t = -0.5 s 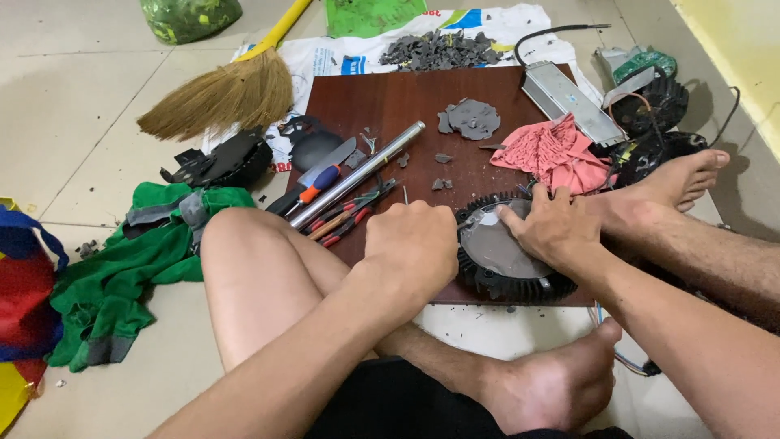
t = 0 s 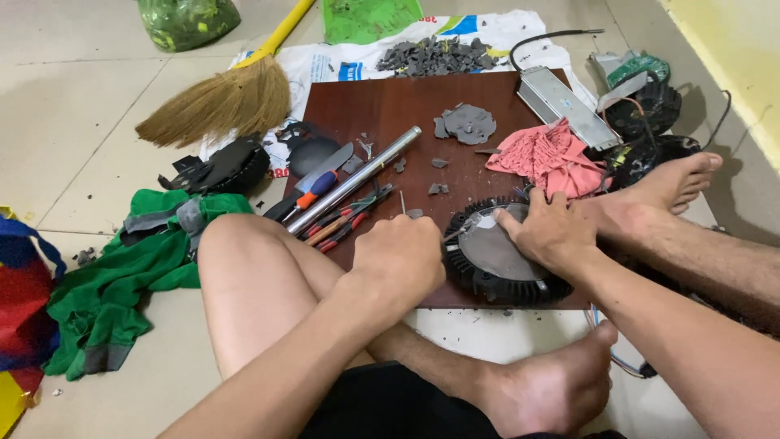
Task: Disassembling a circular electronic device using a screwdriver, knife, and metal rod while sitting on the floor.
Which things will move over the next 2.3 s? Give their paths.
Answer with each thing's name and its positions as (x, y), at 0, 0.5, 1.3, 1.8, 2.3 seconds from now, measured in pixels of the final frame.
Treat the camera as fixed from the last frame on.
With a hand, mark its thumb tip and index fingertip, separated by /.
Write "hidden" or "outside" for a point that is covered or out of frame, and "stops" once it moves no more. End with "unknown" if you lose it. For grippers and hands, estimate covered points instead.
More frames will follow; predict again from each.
left hand: (420, 254)/(422, 258) (422, 282)/(429, 281) (429, 307)/(431, 270) (430, 296)/(445, 262) (424, 289)/(432, 277)

